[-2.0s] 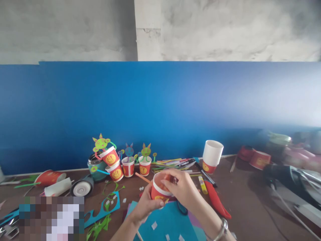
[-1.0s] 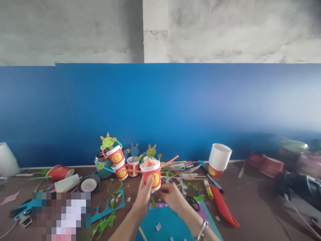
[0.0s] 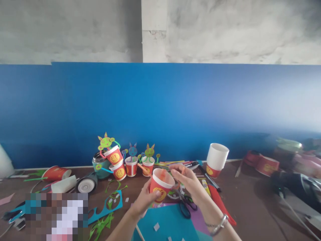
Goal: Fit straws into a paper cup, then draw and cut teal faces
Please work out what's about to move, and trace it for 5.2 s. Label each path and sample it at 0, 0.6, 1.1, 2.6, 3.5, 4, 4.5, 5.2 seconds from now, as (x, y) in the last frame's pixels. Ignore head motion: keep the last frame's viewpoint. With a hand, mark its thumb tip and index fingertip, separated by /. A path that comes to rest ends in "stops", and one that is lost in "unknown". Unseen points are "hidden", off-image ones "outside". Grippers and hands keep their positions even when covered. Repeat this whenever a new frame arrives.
red paper cup with orange straws: (161, 185) (165, 186) (165, 204) (163, 198) (166, 201) (164, 201) (153, 194) (149, 194)
black-handled scissors: (185, 203) (185, 203) (185, 203) (185, 203) (185, 203) (185, 203) (185, 203) (184, 192)
left hand: (161, 192)/(164, 178) (159, 189)/(162, 172) (157, 177)/(158, 188) (160, 176)/(163, 180) (165, 180)/(170, 179) (163, 178)/(167, 175) (156, 172)/(157, 176) (150, 176)/(151, 183)
right hand: (171, 169)/(169, 170) (171, 167)/(173, 174) (165, 175)/(170, 183) (166, 173)/(162, 182) (163, 175)/(158, 182) (165, 174)/(159, 162) (177, 189)/(178, 193) (187, 194)/(179, 188)

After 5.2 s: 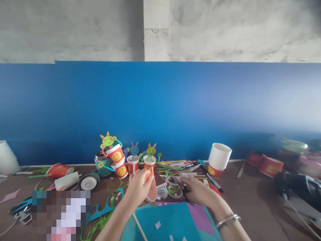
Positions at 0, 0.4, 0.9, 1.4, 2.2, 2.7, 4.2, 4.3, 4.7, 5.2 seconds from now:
red paper cup with orange straws: (151, 192) (130, 190) (131, 190) (151, 194) (157, 189) (161, 182) (156, 190) (158, 184) (150, 172) (152, 175)
black-handled scissors: (186, 191) (166, 189) (167, 188) (174, 191) (177, 202) (180, 212) stops
left hand: (151, 175)/(152, 182) (151, 177)/(152, 182) (152, 180)/(154, 184) (155, 174)/(157, 178) (154, 168)/(157, 166) (151, 168)/(153, 158) (154, 167)/(153, 167) (154, 168)/(152, 159) (149, 165)/(150, 161) (153, 166)/(152, 160)
right hand: (188, 193)/(180, 187) (161, 196)/(165, 194) (164, 197)/(165, 199) (178, 198)/(175, 190) (155, 208)/(152, 181) (155, 197)/(154, 180) (154, 197)/(155, 175) (156, 187)/(157, 173) (155, 195)/(154, 191) (151, 197)/(152, 200)

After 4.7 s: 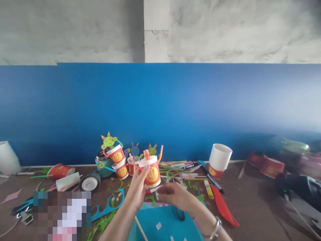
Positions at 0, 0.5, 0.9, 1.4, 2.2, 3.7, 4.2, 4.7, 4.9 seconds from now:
red paper cup with orange straws: (150, 172) (153, 176) (153, 172) (151, 177) (155, 173) (138, 179) (140, 178) stops
long wooden stick: (141, 229) (141, 229) (141, 229) (141, 229) (141, 229) (141, 229) (154, 237) (168, 212) (172, 210)
left hand: (150, 165)/(150, 161) (153, 166)/(152, 160) (157, 171)/(154, 160) (159, 174)/(155, 163) (164, 178)/(161, 171) (143, 185)/(136, 177) (140, 195)/(138, 182) outside/(164, 221) (152, 233)/(150, 205)
right hand: (155, 196)/(155, 191) (152, 197)/(153, 201) (154, 190)/(150, 191) (150, 199)/(152, 204) (154, 189)/(152, 194) (165, 204)/(165, 212) outside/(159, 230) (175, 216)/(167, 211) (178, 210)/(171, 204)

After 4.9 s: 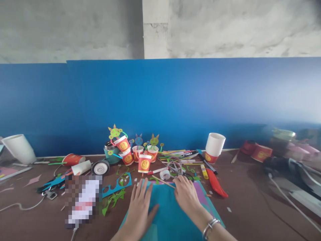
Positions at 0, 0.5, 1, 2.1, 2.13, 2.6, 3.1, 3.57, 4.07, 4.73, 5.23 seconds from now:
small roll of clear tape: (165, 175) (156, 184) (148, 209) (151, 209) (151, 209) (151, 210) (151, 210) (150, 208) (145, 194) (146, 196) (150, 208)
white marker with red end: (156, 171) (156, 171) (156, 171) (154, 166) (154, 163) (159, 166) (161, 172) (164, 173) (158, 180) (156, 182) (156, 187)
small red marker cap: (150, 173) (150, 173) (150, 173) (151, 167) (154, 163) (158, 166) (157, 173) stops
left hand: (157, 204)/(154, 184) (139, 183)/(142, 178) (149, 224)/(149, 191) (135, 220)/(148, 190) (135, 220)/(148, 191) (151, 221)/(157, 201) (149, 222)/(153, 196) (150, 217)/(151, 190) (142, 189)/(146, 186) (142, 187)/(149, 187) (152, 225)/(151, 195)
right hand: (178, 187)/(172, 183) (160, 187)/(156, 186) (169, 191)/(162, 189) (156, 168)/(154, 167) (157, 165)/(155, 165) (158, 166)/(158, 172) (157, 174)/(161, 168) (163, 177)/(160, 170) (151, 187)/(150, 185) (148, 190)/(149, 183) (151, 203)/(153, 191)

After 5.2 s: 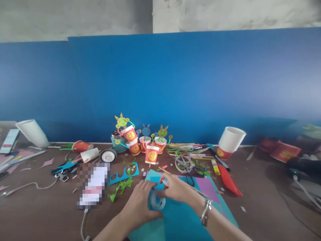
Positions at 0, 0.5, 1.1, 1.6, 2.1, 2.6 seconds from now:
white marker with red end: (165, 181) (168, 171) (172, 160) (171, 169) (159, 179) (158, 179)
left hand: (159, 216)/(158, 187) (158, 215)/(162, 191) (158, 209)/(163, 193) (168, 221)/(165, 198) (161, 223)/(168, 202) (164, 219)/(169, 199)

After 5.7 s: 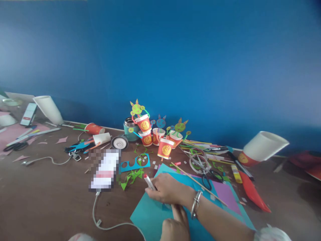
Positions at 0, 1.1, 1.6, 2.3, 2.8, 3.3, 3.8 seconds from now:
white marker with red end: (150, 183) (149, 179) (155, 174) (167, 172) (177, 176) (189, 189) (194, 197)
right hand: (148, 190)/(157, 196) (148, 186)/(157, 192) (151, 178)/(160, 186) (161, 172)/(168, 181) (170, 173)/(174, 182) (179, 182)/(183, 192) (184, 188)/(190, 199)

